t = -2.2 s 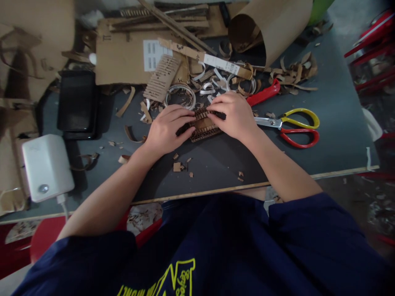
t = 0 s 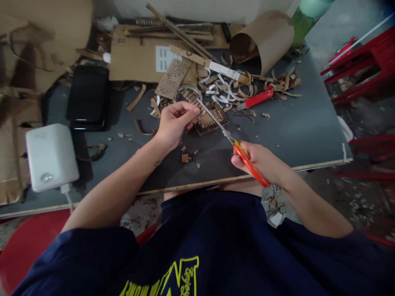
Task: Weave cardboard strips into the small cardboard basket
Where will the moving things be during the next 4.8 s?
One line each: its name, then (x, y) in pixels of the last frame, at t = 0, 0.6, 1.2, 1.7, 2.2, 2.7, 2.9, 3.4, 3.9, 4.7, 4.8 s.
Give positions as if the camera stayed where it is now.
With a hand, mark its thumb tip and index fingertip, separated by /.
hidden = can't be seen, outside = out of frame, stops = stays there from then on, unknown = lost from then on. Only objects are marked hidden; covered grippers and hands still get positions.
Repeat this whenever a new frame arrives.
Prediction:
short corrugated cardboard strip: (191, 99) (190, 98) (189, 102) (196, 106) (195, 107) (191, 104) (190, 102) (192, 106) (192, 109) (200, 112) (200, 112)
left hand: (202, 108)/(194, 113) (199, 106)/(193, 113) (201, 107)/(193, 114) (202, 109)/(194, 115) (200, 107)/(193, 113) (199, 108)/(194, 113) (197, 107)/(193, 113) (202, 117)/(196, 115) (205, 119)/(195, 115) (204, 112)/(198, 120) (204, 113)/(199, 121)
right hand: (226, 160)/(240, 160) (221, 154)/(237, 156) (231, 159)/(239, 155) (228, 156)/(233, 154) (226, 156)/(233, 153) (225, 159)/(238, 144) (223, 158)/(236, 143) (223, 160)/(237, 144) (222, 162)/(237, 146) (228, 156)/(240, 161) (228, 156)/(239, 160)

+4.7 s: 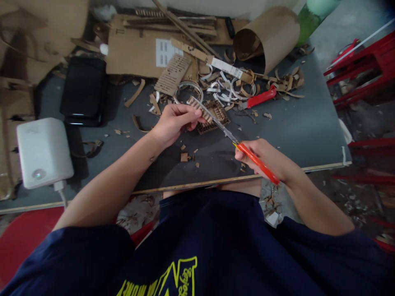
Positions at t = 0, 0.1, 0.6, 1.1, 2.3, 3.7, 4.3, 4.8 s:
scissors with red and yellow handles: (233, 139) (233, 139) (235, 141) (234, 139) (231, 140) (229, 139) (228, 131) (228, 131)
short corrugated cardboard strip: (201, 110) (202, 110) (204, 115) (203, 113) (205, 118) (207, 118) (203, 113) (203, 112)
left hand: (206, 111)/(199, 119) (206, 111)/(200, 119) (203, 112)/(199, 117) (203, 108)/(196, 114) (204, 110)/(199, 116) (205, 111)/(201, 117) (200, 105)/(196, 112) (199, 106)/(196, 111)
right hand: (229, 157)/(241, 162) (229, 156)/(240, 161) (229, 155)/(252, 163) (230, 153)/(244, 161) (229, 151)/(238, 160) (223, 156)/(239, 162) (220, 143)/(241, 153) (218, 143)/(239, 155)

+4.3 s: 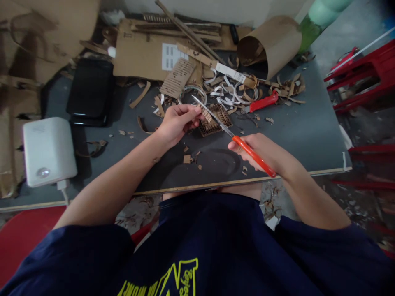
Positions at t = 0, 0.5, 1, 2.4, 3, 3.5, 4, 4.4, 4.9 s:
scissors with red and yellow handles: (231, 135) (232, 135) (262, 120) (280, 129) stops
short corrugated cardboard strip: (207, 116) (207, 115) (183, 105) (209, 114) (211, 112) stops
left hand: (204, 109)/(200, 115) (204, 109)/(200, 114) (185, 94)/(178, 102) (207, 127)/(206, 108) (205, 126)/(207, 118) (204, 126)/(206, 119) (204, 125)/(206, 120) (204, 125)/(206, 120) (204, 126)/(207, 116)
right hand: (223, 146)/(244, 156) (222, 146)/(241, 159) (257, 134)/(270, 138) (217, 112)/(212, 112) (219, 109)/(212, 107) (221, 109)/(213, 111) (220, 111)/(208, 111) (222, 108)/(211, 110) (223, 106)/(213, 111)

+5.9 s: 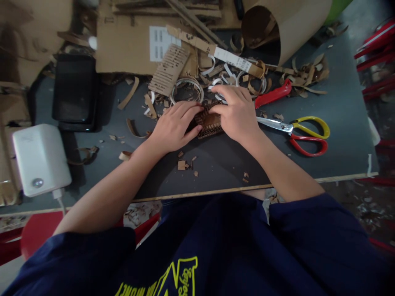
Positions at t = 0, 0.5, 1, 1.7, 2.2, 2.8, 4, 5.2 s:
small woven cardboard basket: (209, 121) (208, 121) (205, 118) (212, 106) (205, 113) (210, 103) (214, 110) (213, 109)
left hand: (202, 127)/(204, 110) (202, 129)/(204, 117) (202, 135)/(198, 97) (186, 113)/(184, 90) (190, 116)/(196, 106) (198, 117)/(200, 115) (215, 127)/(204, 99) (167, 105)/(170, 104)
right hand: (217, 106)/(206, 114) (216, 109)/(204, 113) (209, 129)/(199, 91) (214, 102)/(215, 90) (208, 107)/(203, 103) (218, 100)/(215, 90) (213, 107)/(210, 93) (222, 97)/(217, 90)

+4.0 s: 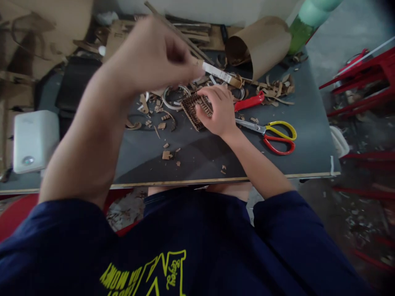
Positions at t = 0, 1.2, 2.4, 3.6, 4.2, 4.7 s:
left hand: (195, 120)/(189, 99) (155, 99)/(160, 101) (202, 126)/(191, 84) (202, 131)/(189, 90) (202, 128)/(178, 80) (190, 110)/(184, 94)
right hand: (197, 106)/(196, 95) (206, 100)/(203, 95) (199, 102)/(202, 85) (201, 100)/(198, 92) (207, 93)/(201, 96) (206, 98)/(204, 90)

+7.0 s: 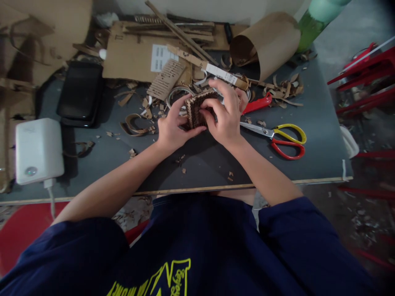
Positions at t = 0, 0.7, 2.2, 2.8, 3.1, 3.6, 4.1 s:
left hand: (204, 131)/(187, 96) (205, 129)/(188, 96) (203, 128)/(186, 95) (202, 128)/(183, 92) (203, 129)/(185, 94) (203, 127)/(187, 97) (200, 121)/(188, 101)

